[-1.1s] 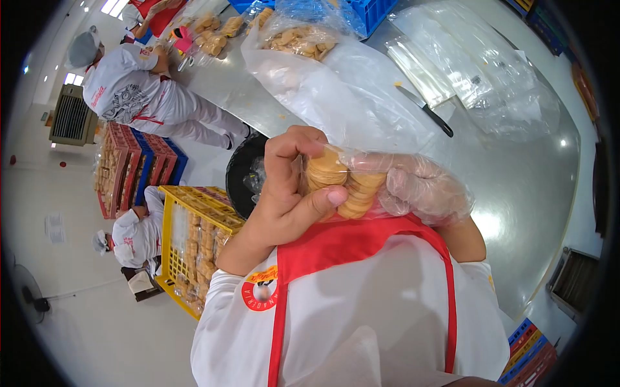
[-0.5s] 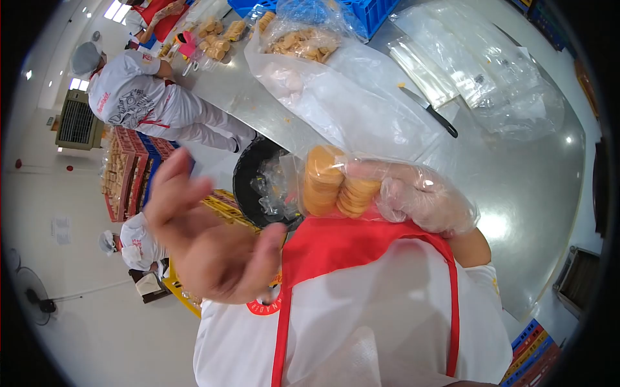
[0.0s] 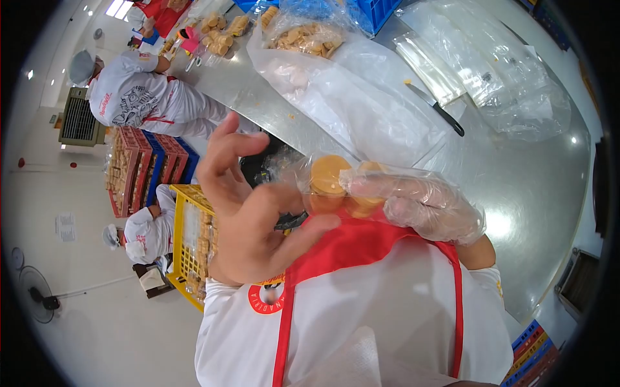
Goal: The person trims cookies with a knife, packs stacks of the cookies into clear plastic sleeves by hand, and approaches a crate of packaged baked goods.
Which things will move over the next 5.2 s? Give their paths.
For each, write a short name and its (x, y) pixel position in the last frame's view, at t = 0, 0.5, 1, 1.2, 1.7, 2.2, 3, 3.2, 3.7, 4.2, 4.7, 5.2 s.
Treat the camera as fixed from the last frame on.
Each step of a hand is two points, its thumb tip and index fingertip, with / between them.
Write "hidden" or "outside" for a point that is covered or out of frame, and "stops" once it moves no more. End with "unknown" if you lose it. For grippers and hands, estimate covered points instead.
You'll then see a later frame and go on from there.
clear plastic sleeve of cookies: (345, 187) (347, 187) (346, 191) (344, 196) (341, 198) (309, 196) (283, 225) (300, 264) (336, 348) outside outside outside
left hand: (307, 207)/(299, 201) (328, 212)/(294, 174) (344, 218)/(333, 195) (339, 221)/(326, 205) (256, 221)/(223, 187) (322, 230)/(303, 146) (251, 218)/(258, 192) (277, 234)/(298, 215) (340, 358)/(342, 303) outside/(283, 371) outside outside/(245, 379)
right hand: (387, 208)/(352, 190) (391, 211)/(357, 190) (385, 220)/(354, 201) (382, 222)/(349, 205) (389, 219)/(355, 200) (339, 217)/(313, 199) (252, 247)/(261, 220) (269, 256)/(277, 241) (285, 353)/(313, 331) outside outside outside

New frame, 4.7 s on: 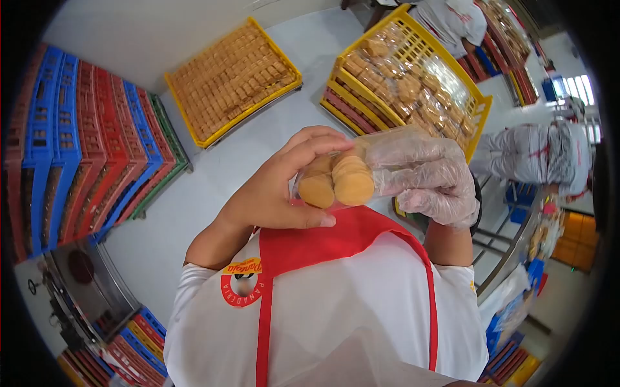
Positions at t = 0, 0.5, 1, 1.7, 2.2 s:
clear plastic sleeve of cookies: (341, 176) (288, 55) (284, 53) (267, 73) (270, 82)
left hand: (330, 225)/(348, 144) (265, 76)/(278, 77) (263, 135)/(260, 134) (256, 121)/(249, 119) (257, 117)/(249, 120)
right hand: (406, 208)/(389, 188) (314, 41)/(305, 51) (280, 48)/(284, 50) (266, 80)/(264, 76) (268, 87)/(265, 85)

